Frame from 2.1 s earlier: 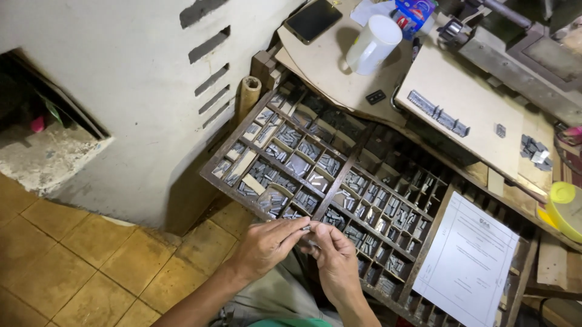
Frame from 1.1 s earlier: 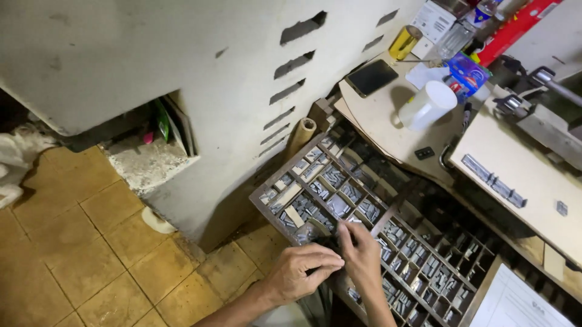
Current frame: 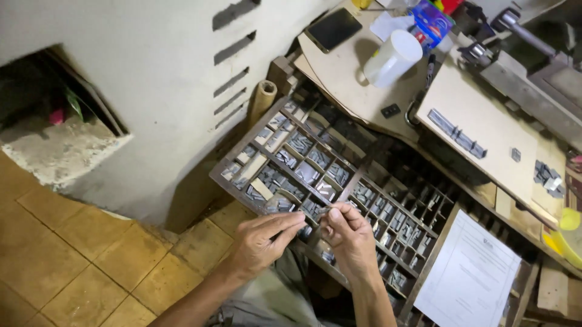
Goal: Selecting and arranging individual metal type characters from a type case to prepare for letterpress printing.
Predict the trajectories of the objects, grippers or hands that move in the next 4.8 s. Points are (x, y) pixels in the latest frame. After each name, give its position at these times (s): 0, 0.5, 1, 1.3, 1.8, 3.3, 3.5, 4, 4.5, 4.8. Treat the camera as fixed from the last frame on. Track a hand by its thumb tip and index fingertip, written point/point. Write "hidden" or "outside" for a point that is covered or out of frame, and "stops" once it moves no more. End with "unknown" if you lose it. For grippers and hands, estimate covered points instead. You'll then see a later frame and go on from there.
short line of metal type: (301, 221) (322, 231) (314, 231) (311, 230) (329, 256) (340, 280) (339, 278) (339, 277) (330, 284) (338, 277)
single metal type piece: (326, 208) (334, 227) hidden hidden hidden hidden hidden hidden hidden hidden
left hand: (305, 228)/(304, 214) (324, 239)/(331, 218) (311, 232)/(321, 231) (309, 233)/(319, 230) (328, 266)/(335, 247) (343, 283)/(351, 265) (342, 282)/(350, 263) (343, 282)/(348, 261) (324, 288)/(340, 275) (325, 300)/(344, 279)
right hand: (332, 211)/(329, 210) (346, 241)/(335, 227) (329, 257)/(329, 260) (328, 258)/(331, 262) (359, 268)/(358, 256) (345, 277)/(340, 281) (348, 276)/(338, 273) (352, 278)/(343, 266) (333, 289)/(331, 272) (352, 291)/(343, 268)

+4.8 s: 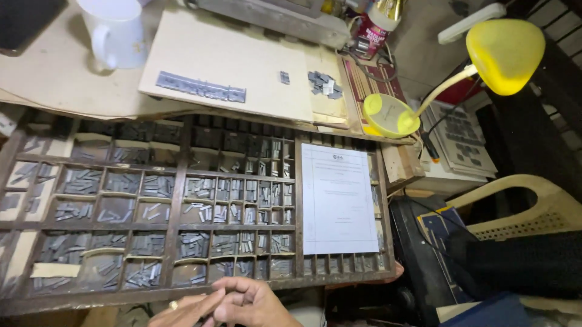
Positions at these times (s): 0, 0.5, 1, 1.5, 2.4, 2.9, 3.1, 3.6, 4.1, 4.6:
short line of metal type: (211, 297) (220, 275) (209, 247) (208, 261) (191, 288) (206, 268) (210, 251) (165, 277) (143, 292) (190, 297)
single metal type piece: hidden hidden hidden hidden (234, 216) (235, 234) (218, 239) hidden hidden hidden
left hand: outside/(224, 291) (220, 295)/(223, 263) (211, 247)/(209, 239) (210, 263)/(210, 256) (201, 293)/(195, 279) (216, 269)/(203, 251) (213, 253)/(210, 236) (167, 278)/(170, 262) (149, 294)/(152, 282) (200, 299)/(190, 278)
right hand: (220, 310)/(209, 287) (246, 273)/(245, 249) (250, 261)/(248, 259) (253, 261)/(251, 257) (236, 221)/(238, 220) (238, 238)/(237, 239) (222, 239)/(222, 242) (195, 276)/(189, 271) (195, 279)/(201, 282) (210, 283)/(209, 277)

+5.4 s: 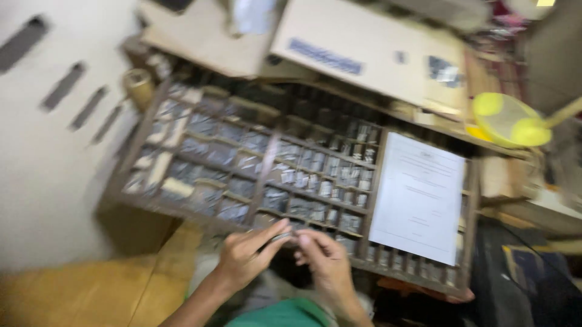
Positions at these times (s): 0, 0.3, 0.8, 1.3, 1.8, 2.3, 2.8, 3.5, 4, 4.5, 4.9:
short line of metal type: (286, 235) (283, 236) (284, 240) (261, 235) (268, 234) (281, 229) (290, 222) (234, 226) (248, 225) (261, 225) (271, 225)
single metal type piece: hidden hidden hidden hidden hidden (330, 184) (302, 218) hidden hidden hidden hidden
single metal type piece: hidden hidden hidden hidden hidden hidden hidden hidden hidden (307, 228) (337, 218)
left hand: (285, 237)/(284, 222) (289, 241)/(284, 219) (283, 243)/(289, 229) (267, 236)/(272, 229) (279, 236)/(281, 225) (289, 231)/(293, 222) (297, 225)/(296, 202) (243, 227)/(248, 219) unknown
right hand: (303, 240)/(296, 233) (297, 243)/(289, 234) (291, 245)/(281, 236) (331, 193)/(329, 182) (328, 191)/(329, 185) (331, 189)/(334, 192) (306, 218)/(310, 220) (246, 112)/(244, 110) (241, 113)/(244, 114) (310, 229)/(309, 225) (341, 225)/(341, 220)

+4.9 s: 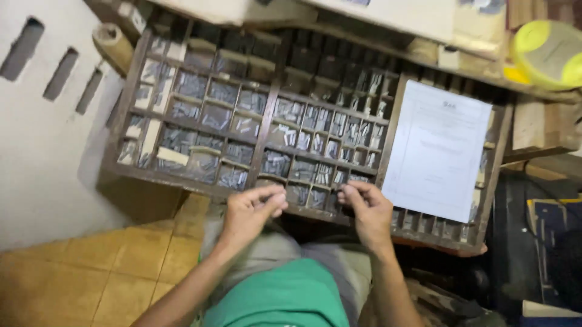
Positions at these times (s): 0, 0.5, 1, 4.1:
short line of metal type: (271, 196) (249, 190) (245, 201) (218, 224)
single metal type piece: (343, 184) (356, 201) (366, 209) hidden
left hand: (287, 199)/(283, 189) (261, 190)/(258, 180) (255, 201)/(253, 189) (229, 224)/(238, 214)
right hand: (348, 191)/(348, 186) (362, 207)/(362, 200) (371, 215)/(373, 208) (220, 55)/(228, 66)

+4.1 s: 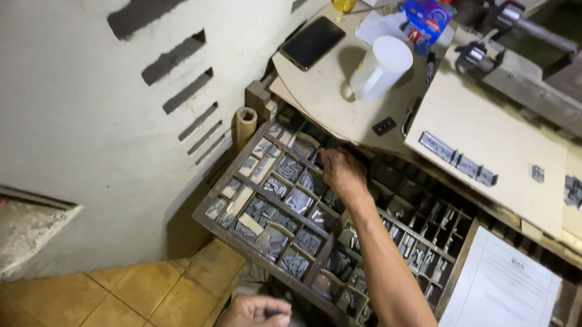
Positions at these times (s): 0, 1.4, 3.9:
short line of metal type: (275, 312) outside (515, 190)
left hand: (288, 318)/(294, 307) outside/(349, 321) (323, 277)/(321, 239)
right hand: (324, 156)/(325, 165) outside (514, 201)/(510, 195)

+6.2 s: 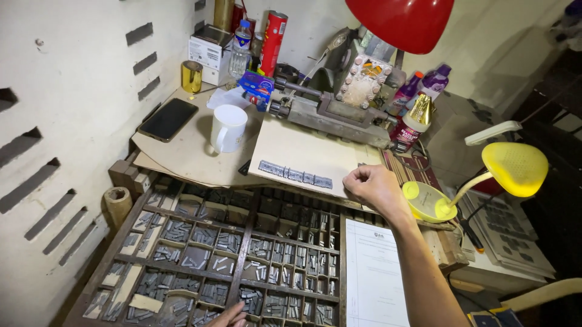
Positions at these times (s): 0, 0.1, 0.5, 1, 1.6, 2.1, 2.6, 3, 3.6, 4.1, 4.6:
right hand: (346, 183)/(345, 192) (346, 181)/(346, 193) (374, 217)/(373, 214) (410, 321)/outside (395, 321)/(390, 323) (393, 321)/(390, 321) (395, 322)/(390, 323) (398, 326)/outside (390, 323)/outside (393, 320)/(390, 322) (392, 325)/outside

